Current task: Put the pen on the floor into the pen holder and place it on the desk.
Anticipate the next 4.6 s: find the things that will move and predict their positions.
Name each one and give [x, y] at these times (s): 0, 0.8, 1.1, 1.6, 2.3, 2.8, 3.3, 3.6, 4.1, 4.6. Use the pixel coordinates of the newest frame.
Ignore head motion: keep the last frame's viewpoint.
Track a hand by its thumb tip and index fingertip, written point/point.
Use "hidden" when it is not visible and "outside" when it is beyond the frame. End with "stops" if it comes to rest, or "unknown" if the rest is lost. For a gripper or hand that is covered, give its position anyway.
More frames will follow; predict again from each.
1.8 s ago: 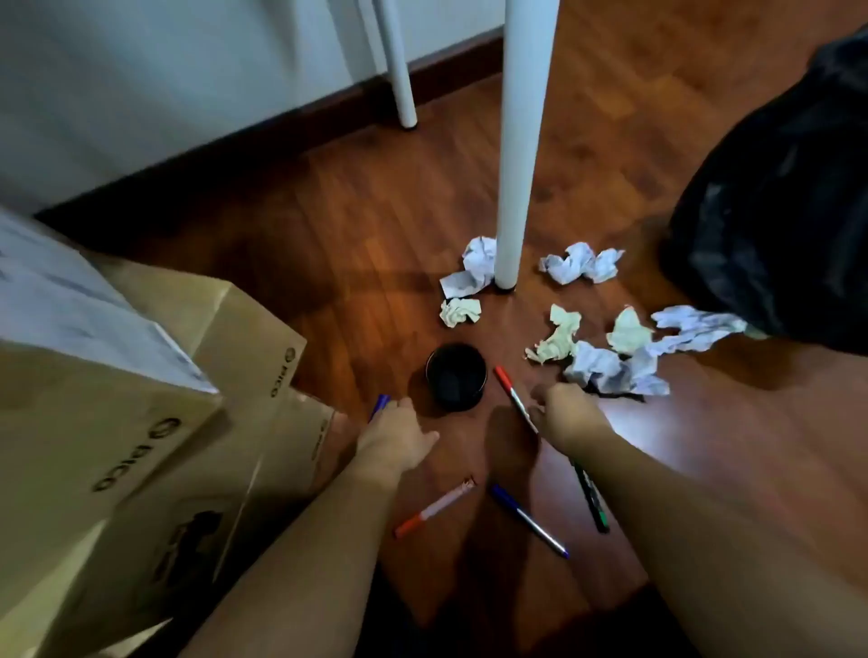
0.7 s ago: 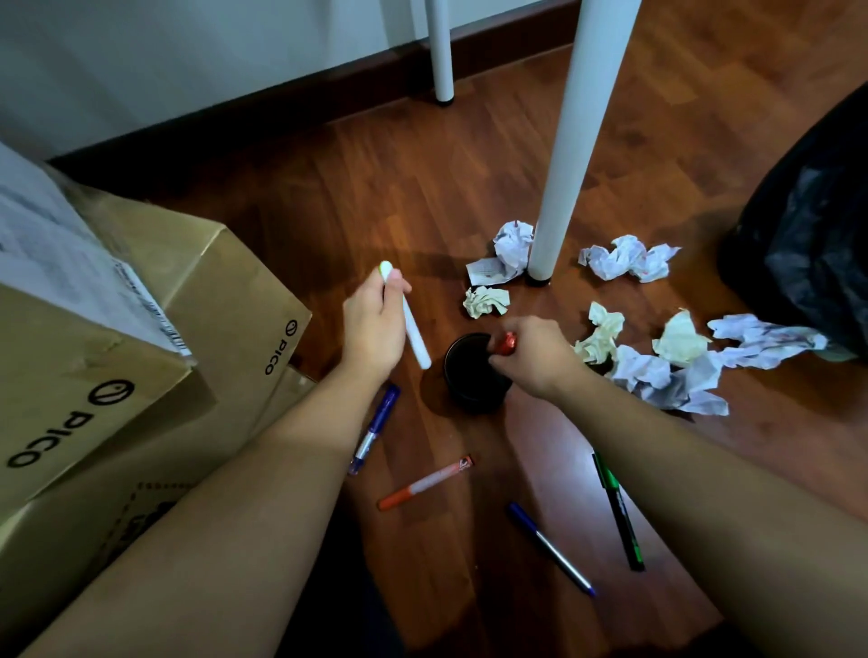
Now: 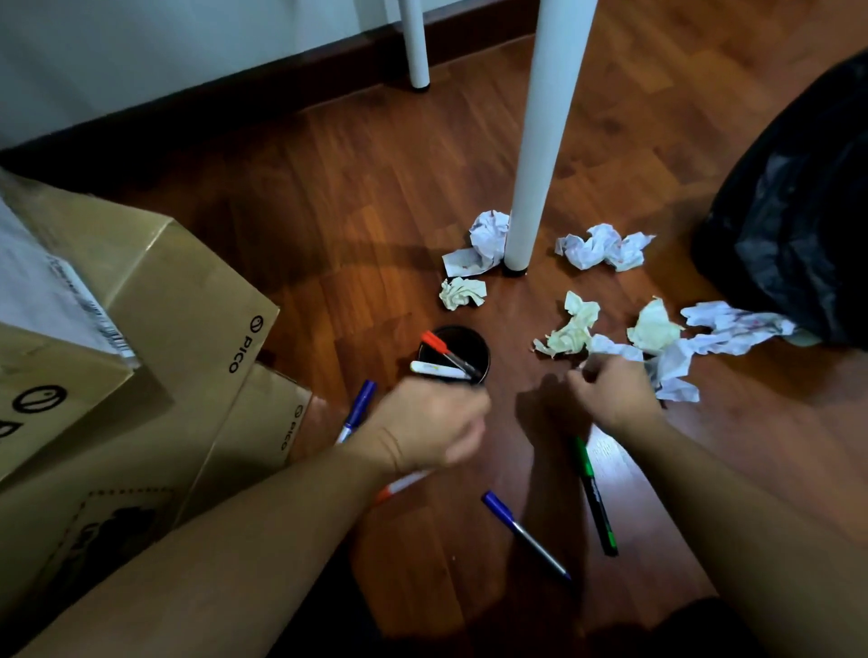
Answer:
white pen: [439, 370] [439, 370] [439, 370] [439, 370] [439, 370] [439, 370] [439, 370] [426, 350] hidden hidden
red-capped pen: [450, 354] [450, 354] [450, 354] [450, 354] hidden hidden hidden [431, 337] hidden hidden
orange and white pen: [414, 478] [427, 420] [429, 316] [442, 357] [442, 357] [442, 357] [442, 357] [448, 349] outside hidden
green and black marker: [595, 497] [537, 316] [484, 306] [452, 340] [452, 340] [452, 340] [452, 340] [454, 333] hidden hidden
thick blue marker: [354, 415] [354, 415] [354, 415] [354, 415] [360, 377] [429, 302] [425, 361] [428, 370] [451, 86] hidden
blue and silver pen: [526, 535] [526, 535] [526, 535] [526, 535] [521, 447] [494, 304] [467, 345] [470, 345] outside hidden
black mesh pen holder: [452, 360] [452, 360] [452, 360] [452, 360] [452, 360] [452, 360] [452, 360] [454, 365] [480, 60] hidden
left hand: [476, 417]/[464, 417] [445, 391]/[449, 395] [430, 315]/[430, 308] [359, 332]/[360, 333] [375, 350]/[363, 353] [439, 280]/[437, 282] [424, 367]/[402, 310] [447, 402]/[430, 340] [457, 266]/[400, 38] unknown
right hand: [570, 367]/[582, 388] [530, 270]/[545, 286] [475, 282]/[488, 284] [506, 377]/[517, 389] [502, 420]/[509, 424] [495, 285]/[500, 284] [488, 351]/[487, 292] [467, 406]/[470, 338] [578, 223]/[525, 68] unknown

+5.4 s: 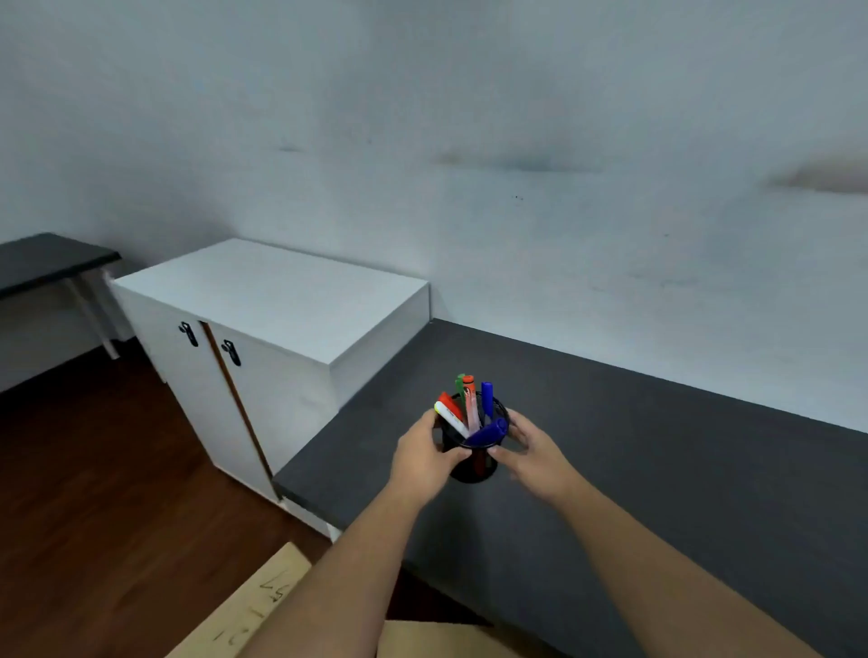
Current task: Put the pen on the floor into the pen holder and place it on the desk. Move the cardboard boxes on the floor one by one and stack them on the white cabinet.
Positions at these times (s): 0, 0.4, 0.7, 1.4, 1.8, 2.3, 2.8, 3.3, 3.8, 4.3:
white pen: [452, 419] [472, 362] [475, 338] [450, 320] [446, 304] [446, 306] [446, 306] [446, 306] hidden hidden
red-capped pen: [453, 407] [470, 357] [474, 336] [450, 317] [447, 303] [449, 301] [449, 301] hidden hidden hidden
orange and white pen: [472, 404] [481, 357] [487, 335] [463, 316] [459, 300] stops
green and black marker: [461, 385] [472, 345] [479, 330] [455, 313] [451, 298] stops
thick blue marker: [488, 434] [493, 376] [495, 349] [469, 328] [467, 309] stops
blue and silver pen: [488, 403] [493, 350] [495, 329] [470, 310] [464, 296] [466, 298] [466, 298] [466, 298] hidden hidden
black mesh pen holder: [473, 438] [484, 378] [485, 357] [461, 337] [457, 321] stops
plain-topped cardboard box: [441, 642] [441, 642] [441, 642] [441, 642] [441, 642] [441, 642] [441, 642] [441, 642] outside outside
left hand: [471, 452]/[459, 412] [481, 393]/[470, 369] [482, 362]/[468, 342] [462, 380]/[449, 365] [460, 380]/[447, 365] [459, 385]/[446, 371] [500, 409]/[486, 392] [540, 593]/[525, 570] outside outside
right hand: [489, 450]/[486, 409] [493, 388]/[489, 360] [492, 367]/[497, 343] [452, 353]/[477, 331] [451, 335]/[473, 317] [459, 365]/[470, 349] [517, 417]/[526, 400] [627, 640]/[632, 622] outside outside

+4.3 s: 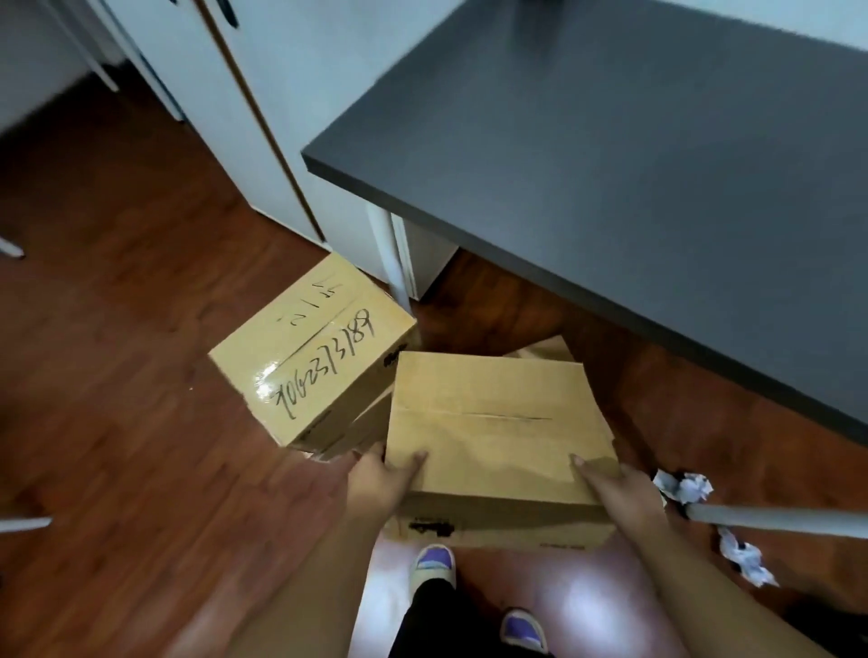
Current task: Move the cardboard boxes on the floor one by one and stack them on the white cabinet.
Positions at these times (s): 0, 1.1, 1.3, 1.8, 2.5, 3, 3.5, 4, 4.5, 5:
plain-topped cardboard box: [498, 445] outside outside outside outside outside outside outside outside outside
left hand: [426, 447]/[401, 446] outside outside outside outside outside outside outside outside [189, 164]/[227, 167]
right hand: [573, 456]/[590, 474] outside outside outside outside outside outside outside outside [157, 266]/[184, 286]

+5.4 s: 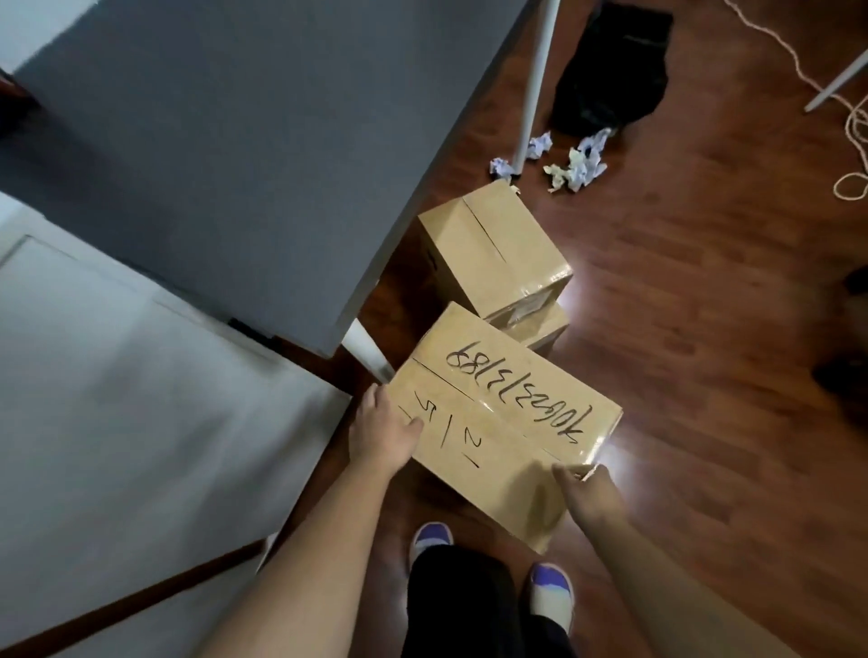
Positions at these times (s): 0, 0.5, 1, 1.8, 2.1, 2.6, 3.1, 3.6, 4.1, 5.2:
cardboard box marked 21/57: [502, 423] [560, 422] outside outside outside outside outside outside hidden hidden
cardboard box with white tape: [460, 487] [460, 487] [460, 487] hidden hidden hidden hidden hidden hidden [494, 435]
left hand: [420, 416]/[384, 384] [502, 388]/[465, 364] unknown
right hand: [557, 469]/[564, 479] [671, 438]/[687, 458] unknown

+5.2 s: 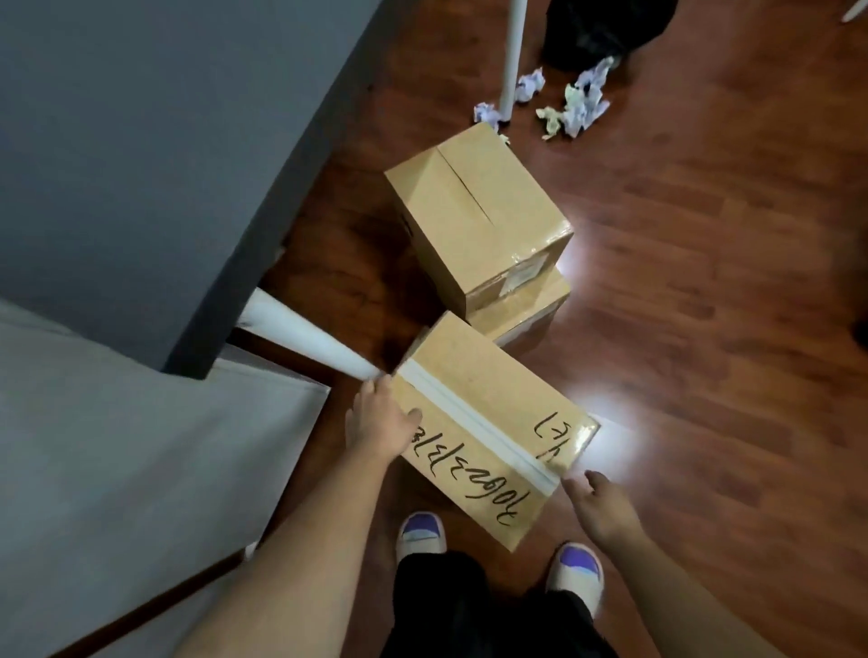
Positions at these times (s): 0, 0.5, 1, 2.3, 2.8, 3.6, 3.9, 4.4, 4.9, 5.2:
cardboard box with white tape: [486, 429] [505, 449] [852, 184] outside outside outside outside outside outside outside
left hand: [420, 407]/[387, 376] [448, 426]/[413, 414] outside/[707, 14] unknown
right hand: [564, 473]/[579, 475] [575, 443]/[598, 455] outside unknown

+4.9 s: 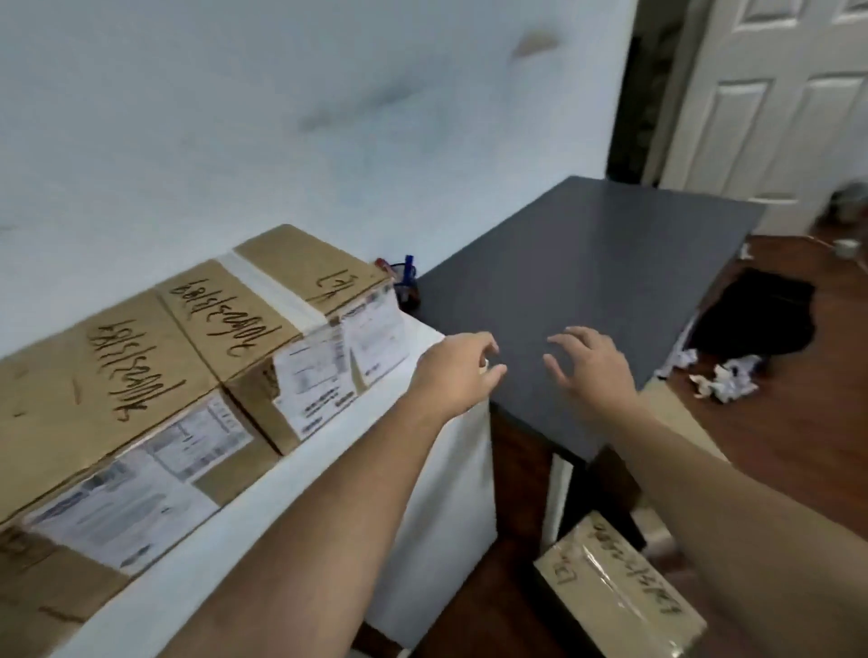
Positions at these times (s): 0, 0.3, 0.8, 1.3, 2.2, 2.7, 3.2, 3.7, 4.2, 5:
numbered cardboard box with clear tape: [617, 594] [617, 594] [617, 594] [625, 610] outside [632, 163] [191, 283] [172, 278] [271, 253] [271, 233]
left hand: [504, 366]/[496, 353] [671, 518]/[655, 502] [627, 583]/[606, 553] [603, 564]/[572, 541] outside/[838, 362] [505, 142]/[435, 163] [1, 277]/outside [85, 205]/outside [117, 191]/[48, 203] [171, 194]/[159, 202]
right hand: [547, 357]/[551, 341] [781, 533]/[787, 527] [732, 652]/outside [672, 626]/[670, 637] outside [812, 74]/[786, 58] [307, 175]/[315, 175] [273, 183]/[280, 145] [348, 132]/[343, 135] [343, 136]/[336, 132]

